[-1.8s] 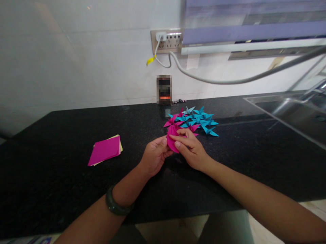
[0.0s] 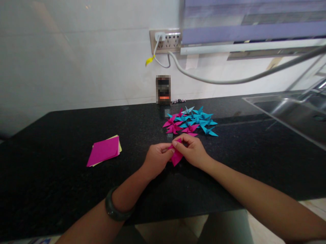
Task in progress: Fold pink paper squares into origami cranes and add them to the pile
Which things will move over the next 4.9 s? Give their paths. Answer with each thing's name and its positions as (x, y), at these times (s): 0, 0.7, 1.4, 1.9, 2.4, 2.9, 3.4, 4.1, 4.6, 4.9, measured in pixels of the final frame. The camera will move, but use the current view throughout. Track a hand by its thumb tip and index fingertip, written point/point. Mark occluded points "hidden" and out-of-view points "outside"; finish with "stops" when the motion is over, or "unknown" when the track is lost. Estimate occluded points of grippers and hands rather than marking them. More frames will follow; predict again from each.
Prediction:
partly folded pink origami paper: (177, 152) (177, 153) (170, 144) (171, 144) (174, 155) (170, 143) (169, 144) (170, 145) stops
left hand: (177, 150)/(180, 147) (177, 147)/(179, 150) (168, 140)/(171, 144) (170, 141)/(170, 137) (175, 152)/(173, 149) (173, 145)/(165, 143) (175, 148)/(173, 144) (174, 151)/(176, 142) (178, 151)/(177, 148) (178, 152)/(179, 146)
right hand: (174, 143)/(173, 144) (174, 143)/(174, 147) (169, 161)/(174, 141) (178, 148)/(174, 150) (182, 148)/(179, 157) (173, 146)/(176, 147) (173, 142)/(173, 147) (172, 148)/(175, 147) (171, 147)/(178, 148) (171, 148)/(175, 148)

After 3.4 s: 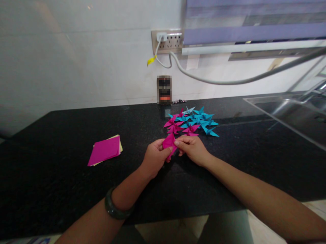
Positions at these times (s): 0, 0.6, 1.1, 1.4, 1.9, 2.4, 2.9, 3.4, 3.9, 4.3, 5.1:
partly folded pink origami paper: (170, 144) (171, 145) (171, 144) (172, 146) (174, 149) (173, 145) (174, 145) (176, 145) (174, 144) (176, 147) (173, 152)
left hand: (176, 148)/(174, 144) (175, 151)/(177, 142) (178, 151)/(177, 148) (179, 152)/(180, 146) (178, 156)/(183, 147) (175, 150)/(173, 141) (178, 150)/(175, 141) (180, 153)/(177, 140) (180, 151)/(175, 140) (172, 141)/(176, 143) (173, 146)/(175, 143)
right hand: (174, 142)/(174, 147) (173, 148)/(175, 147) (172, 147)/(179, 148) (172, 148)/(176, 148) (178, 136)/(183, 146) (173, 144)/(178, 145) (172, 143)/(175, 144) (172, 145)/(175, 144) (175, 140)/(178, 144) stops

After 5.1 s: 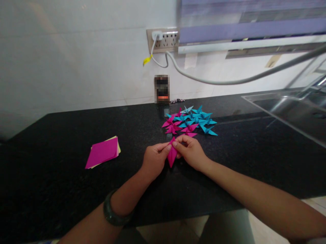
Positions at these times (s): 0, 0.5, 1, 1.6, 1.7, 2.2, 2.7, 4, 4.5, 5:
partly folded pink origami paper: (172, 152) (171, 153) (170, 155) (172, 157) (172, 157) (171, 157) (172, 154) (166, 140) (170, 139) (171, 142)
left hand: (171, 146)/(173, 143) (172, 146)/(173, 144) (172, 147)/(173, 147) (173, 149)/(175, 152) (173, 149)/(175, 152) (174, 149)/(175, 150) (175, 149)/(167, 135) (166, 141)/(170, 144) (176, 148)/(176, 146) (172, 144)/(177, 147)
right hand: (172, 143)/(175, 146) (171, 144)/(174, 148) (172, 144)/(174, 146) (168, 147)/(172, 147) (169, 147)/(173, 148) (172, 142)/(174, 148) (169, 146)/(173, 148) (172, 159)/(170, 150) (180, 141)/(176, 138) (179, 141)/(175, 136)

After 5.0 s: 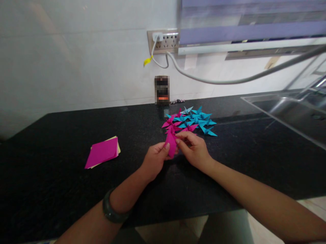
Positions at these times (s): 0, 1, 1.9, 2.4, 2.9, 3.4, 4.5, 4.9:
left hand: (172, 144)/(177, 147) (173, 144)/(178, 147) (173, 143)/(177, 146) (174, 143)/(178, 145) (173, 144)/(177, 147) (173, 148)/(175, 145) (166, 141)/(173, 140) (167, 140)/(175, 141)
right hand: (179, 141)/(174, 137) (177, 140)/(174, 139) (175, 141)/(169, 136) (175, 141)/(170, 137) (175, 141)/(171, 137) (175, 142)/(175, 143) (173, 147)/(168, 143) (173, 147)/(169, 151)

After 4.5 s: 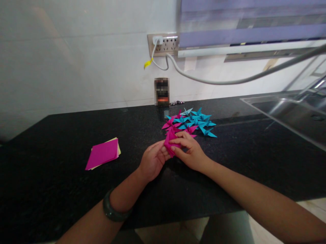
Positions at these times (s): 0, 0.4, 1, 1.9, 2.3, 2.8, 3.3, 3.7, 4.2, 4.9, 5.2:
partly folded pink origami paper: (171, 143) (170, 143) (167, 145) (169, 146) (172, 149) (167, 147) (167, 148) (169, 150) (167, 150) (174, 148) (174, 149)
left hand: (166, 142)/(173, 142) (167, 141)/(175, 142) (165, 140)/(170, 145) (169, 146)/(172, 145) (172, 150)/(175, 145) (169, 146)/(170, 146) (171, 148)/(171, 149) (170, 145)/(172, 152) (169, 145)/(169, 151) (173, 149)/(174, 148) (173, 150)/(173, 150)
right hand: (173, 148)/(168, 144) (173, 148)/(169, 152) (173, 144)/(177, 150) (172, 149)/(178, 152) (176, 149)/(180, 153) (173, 144)/(176, 153) (169, 149)/(173, 152) (169, 150)/(174, 152) (169, 150)/(174, 152) (176, 146)/(173, 141) (176, 145)/(173, 142)

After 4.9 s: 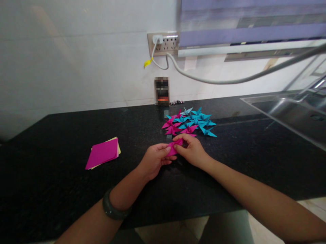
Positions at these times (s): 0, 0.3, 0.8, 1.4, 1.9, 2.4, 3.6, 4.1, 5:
left hand: (173, 148)/(174, 147) (173, 150)/(173, 149) (172, 149)/(172, 148) (170, 148)/(170, 147) (175, 149)/(173, 147) (179, 154)/(179, 155) (176, 151)/(171, 156) (176, 148)/(173, 150) (171, 145)/(170, 147)
right hand: (176, 145)/(173, 141) (176, 144)/(173, 142) (178, 140)/(175, 138) (181, 135)/(177, 136) (170, 145)/(172, 145) (170, 148)/(176, 150) (172, 146)/(179, 152) (172, 146)/(180, 152) (173, 147)/(176, 149)

